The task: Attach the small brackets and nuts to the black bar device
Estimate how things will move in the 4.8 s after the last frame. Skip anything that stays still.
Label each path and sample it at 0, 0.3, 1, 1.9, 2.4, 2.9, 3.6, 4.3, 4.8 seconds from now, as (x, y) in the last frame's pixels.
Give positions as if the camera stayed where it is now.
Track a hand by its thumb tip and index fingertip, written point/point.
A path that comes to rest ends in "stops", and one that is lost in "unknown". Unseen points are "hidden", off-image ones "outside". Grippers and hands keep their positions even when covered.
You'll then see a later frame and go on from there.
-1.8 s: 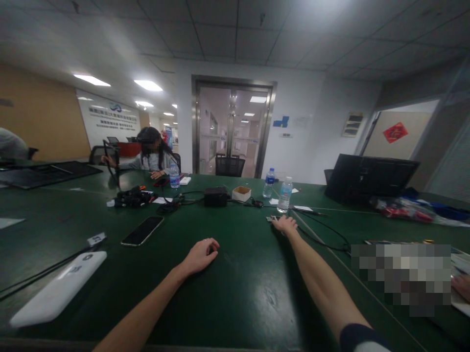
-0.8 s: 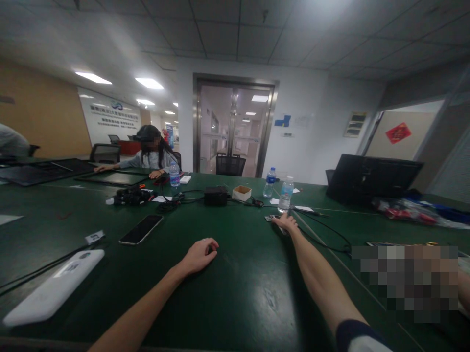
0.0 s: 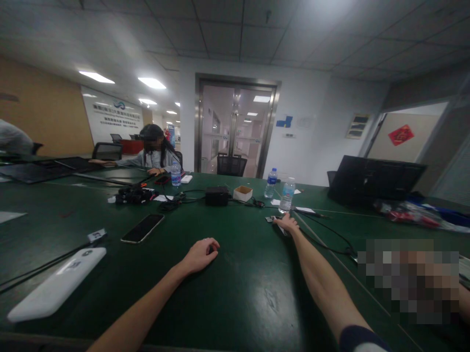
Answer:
left hand: (217, 252)/(219, 250) (217, 252)/(219, 250) (217, 252)/(219, 249) (217, 252)/(219, 249) (217, 252)/(215, 252) (215, 253)/(215, 253) (215, 253)/(215, 253) (209, 252)/(221, 240) (206, 250)/(220, 241)
right hand: (273, 221)/(286, 214) (274, 220)/(287, 214) (277, 226)/(280, 227) (282, 226)/(282, 219) stops

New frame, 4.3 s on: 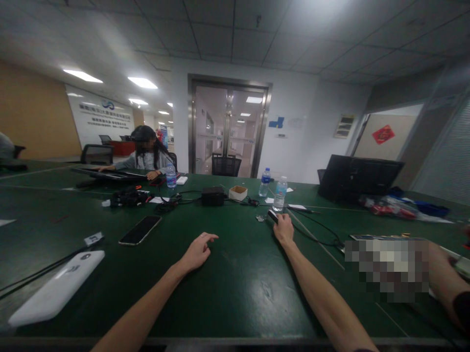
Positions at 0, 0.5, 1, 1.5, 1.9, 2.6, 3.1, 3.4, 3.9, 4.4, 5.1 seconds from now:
black bar device with white sides: (274, 217) (275, 217) (276, 217) (277, 217) (274, 219) (274, 217) (251, 223) (211, 258) (213, 270) (215, 275) (215, 276)
left hand: (208, 250)/(219, 239) (205, 249)/(218, 240) (200, 250)/(217, 240) (200, 248)/(216, 236) (199, 250)/(217, 237) (200, 250)/(217, 239) (209, 245)/(214, 233) (209, 238)/(210, 234) (214, 249)/(218, 242) (218, 252)/(221, 245) (218, 252)/(222, 246)
right hand: (278, 223)/(277, 215) (279, 222)/(277, 215) (278, 222)/(278, 215) (276, 220)/(279, 216) (278, 218)/(277, 219) (277, 217)/(278, 220) (251, 224)/(251, 219) (205, 261)/(205, 251) (244, 231)/(246, 229) (256, 227)/(255, 225) (268, 217)/(276, 213)

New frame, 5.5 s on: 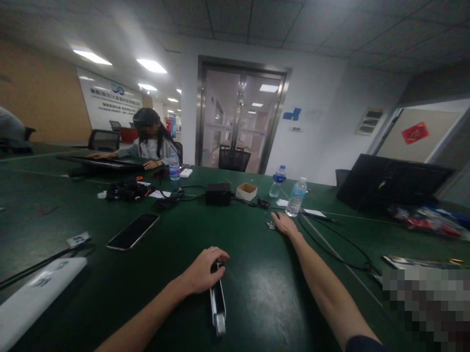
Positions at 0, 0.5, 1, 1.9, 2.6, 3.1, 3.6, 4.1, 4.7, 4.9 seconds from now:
black bar device with white sides: (217, 299) (220, 281) (219, 286) (218, 293) (218, 293) (218, 290) (222, 296) (222, 305) stops
bunch of small metal brackets and nuts: (271, 225) (266, 218) (262, 218) (245, 248) (245, 250) (249, 250) stops
small metal fastener: hidden hidden hidden hidden hidden (266, 265) (254, 267) (236, 272) stops
left hand: (224, 269)/(229, 260) (226, 266)/(233, 261) (225, 267)/(232, 263) (226, 265)/(231, 262) (227, 266)/(232, 262) (217, 257)/(218, 257) (219, 265)/(221, 267) (224, 275)/(227, 274) stops
right hand: (272, 213)/(278, 212) (263, 208)/(269, 206) (262, 214)/(264, 216) (258, 230)/(256, 226) (253, 238)/(246, 233) (270, 271)/(268, 263) (256, 269)/(254, 270) (242, 271)/(236, 274) (237, 280)/(236, 276) (236, 280)/(234, 274)

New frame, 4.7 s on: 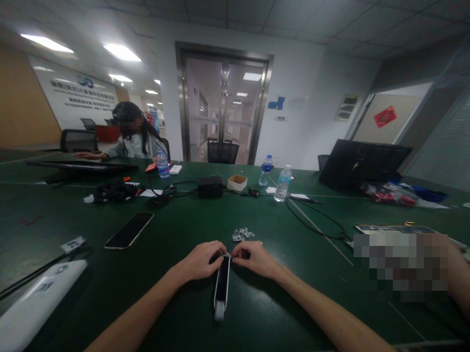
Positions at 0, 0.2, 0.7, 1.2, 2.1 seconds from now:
right hand: (234, 261)/(233, 258) (233, 261)/(231, 257) (262, 244)/(259, 242) (248, 244)/(246, 247) (235, 260)/(232, 259)

